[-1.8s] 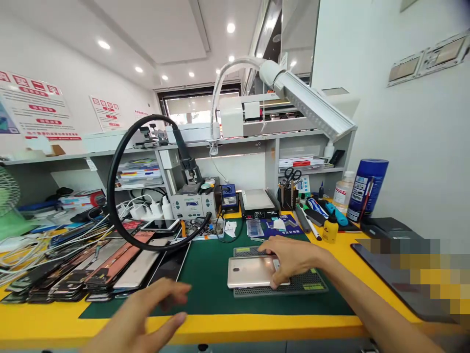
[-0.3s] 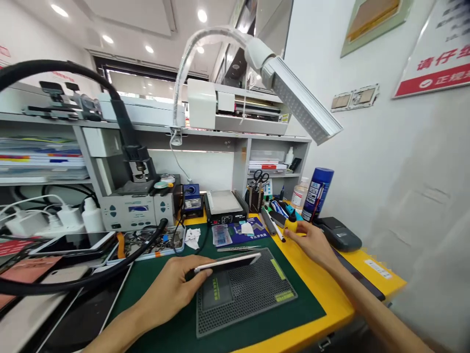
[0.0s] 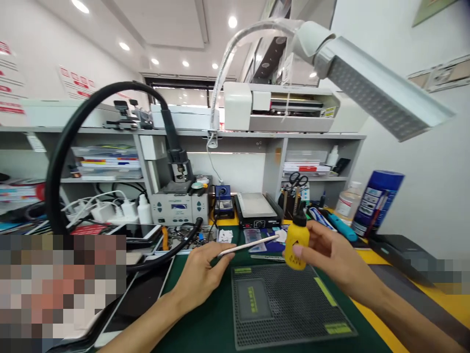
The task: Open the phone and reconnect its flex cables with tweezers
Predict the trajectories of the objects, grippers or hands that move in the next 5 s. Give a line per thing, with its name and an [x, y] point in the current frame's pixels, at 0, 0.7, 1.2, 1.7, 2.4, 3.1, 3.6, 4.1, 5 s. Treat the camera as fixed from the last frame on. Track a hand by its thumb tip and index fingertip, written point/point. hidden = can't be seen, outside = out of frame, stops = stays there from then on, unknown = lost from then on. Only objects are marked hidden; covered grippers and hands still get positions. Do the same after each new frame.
gold phone with white front: [246, 246] [240, 236] [240, 237] [240, 235] [238, 234] [238, 233] [236, 242] [248, 268] [249, 272]
yellow needle-tip bottle: [297, 245] [240, 302] [240, 302] [241, 300] [246, 293] [248, 293] [306, 238] [345, 247] [344, 250]
metal tweezers: [267, 258] [267, 258] [267, 258] [267, 258] [267, 258] [267, 258] [267, 258] [267, 258] [263, 242]
left hand: [232, 252]/[240, 248] [221, 246]/[230, 238] [220, 247]/[230, 239] [220, 245]/[229, 238] [216, 243]/[229, 236] [216, 244]/[228, 236] [224, 252]/[229, 241] [235, 269]/[245, 260] [241, 276]/[253, 269]
right hand: [293, 247]/[294, 241] [229, 312]/[239, 303] [230, 306]/[240, 305] [231, 303]/[241, 302] [239, 291]/[246, 292] [241, 287]/[247, 290] [301, 234]/[308, 238] [338, 248]/[346, 246] [287, 249]/[290, 255]

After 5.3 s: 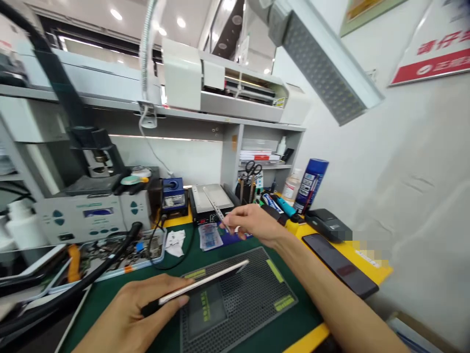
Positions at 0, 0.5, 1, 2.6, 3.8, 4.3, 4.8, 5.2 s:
gold phone with white front: [200, 284] [200, 287] [200, 289] [191, 290] [183, 286] hidden hidden hidden
metal tweezers: [218, 211] [244, 202] [227, 221] [214, 233] hidden [221, 255] [201, 279] [200, 281]
right hand: [226, 222]/[226, 229] [235, 216]/[240, 216] [211, 256]/[222, 233] [199, 263]/[202, 267] unknown

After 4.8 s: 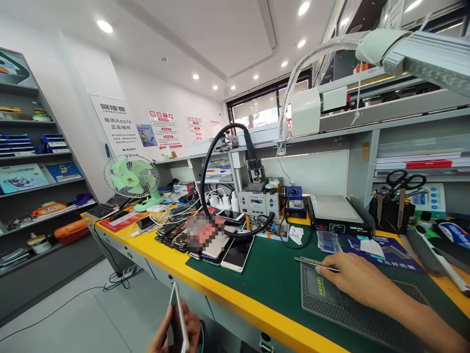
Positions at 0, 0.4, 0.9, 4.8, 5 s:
gold phone with white front: [177, 319] [212, 284] [242, 249] hidden [238, 252]
metal tweezers: [314, 263] [314, 264] [317, 263] [327, 237] [352, 237]
opened blue phone with silver interior: hidden hidden hidden [254, 258] [322, 282]
left hand: [179, 307]/[185, 288] [224, 268]/[233, 265] [251, 255]/[237, 249] [252, 290]/[254, 260] [316, 312]/[303, 273]
right hand: [316, 265]/[330, 285] [316, 266]/[325, 280] [318, 265]/[325, 276] [325, 237]/[342, 256] [342, 229]/[359, 248]

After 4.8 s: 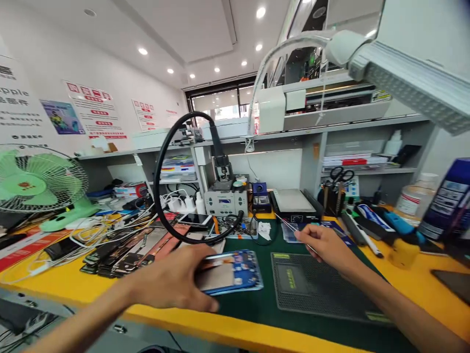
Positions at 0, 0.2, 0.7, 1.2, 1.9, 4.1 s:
metal tweezers: [295, 231] [314, 227] [311, 223] [312, 222] [313, 219] [312, 224]
opened blue phone with silver interior: [229, 273] [290, 278] [307, 285] [308, 286] [322, 289] [163, 240]
left hand: [230, 315]/[228, 273] [296, 314]/[278, 273] [318, 307]/[303, 271] [306, 299]/[300, 266] [316, 314]/[304, 272] [155, 234]/[143, 242]
right hand: [294, 232]/[308, 247] [307, 222]/[320, 236] [309, 223]/[322, 236] [309, 220]/[321, 235] [312, 218]/[324, 234] [310, 222]/[322, 238]

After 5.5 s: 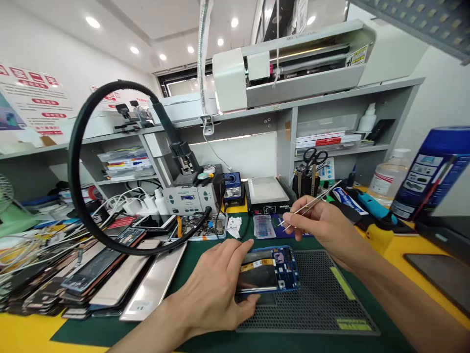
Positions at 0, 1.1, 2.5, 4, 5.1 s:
metal tweezers: [311, 204] [308, 230] [305, 242] [305, 255] [306, 258]
left hand: [250, 289]/[255, 242] [248, 267]/[256, 249] [248, 266]/[255, 254] stops
right hand: [281, 216]/[292, 218] [274, 240]/[274, 244] [271, 246]/[269, 248] [272, 255]/[265, 254] [273, 258]/[264, 256]

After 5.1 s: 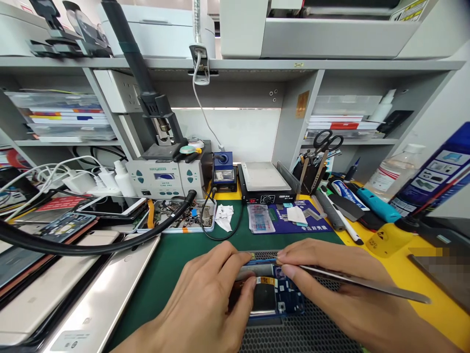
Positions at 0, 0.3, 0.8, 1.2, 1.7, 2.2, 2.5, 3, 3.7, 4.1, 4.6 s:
metal tweezers: [354, 280] [350, 281] [344, 275] [340, 276] [327, 267] [331, 271] [334, 272] [342, 277] [339, 278] [345, 284] [346, 260]
left hand: [248, 279]/[260, 262] [248, 281]/[259, 265] [249, 281]/[260, 262] [248, 280]/[259, 262] [248, 281]/[261, 262] [248, 282]/[261, 262] [248, 283]/[259, 264] [248, 286]/[258, 264] [249, 285]/[259, 264] [249, 284]/[262, 261] [250, 283]/[272, 266]
right hand: [291, 271]/[282, 271] [289, 273]/[280, 272] [285, 272]/[276, 270] [283, 271]/[273, 269] [281, 268]/[272, 267] [278, 270]/[270, 269] [278, 270]/[269, 270] [280, 274]/[274, 274] [280, 274]/[273, 276] [282, 274]/[279, 278] [290, 251]/[286, 253]

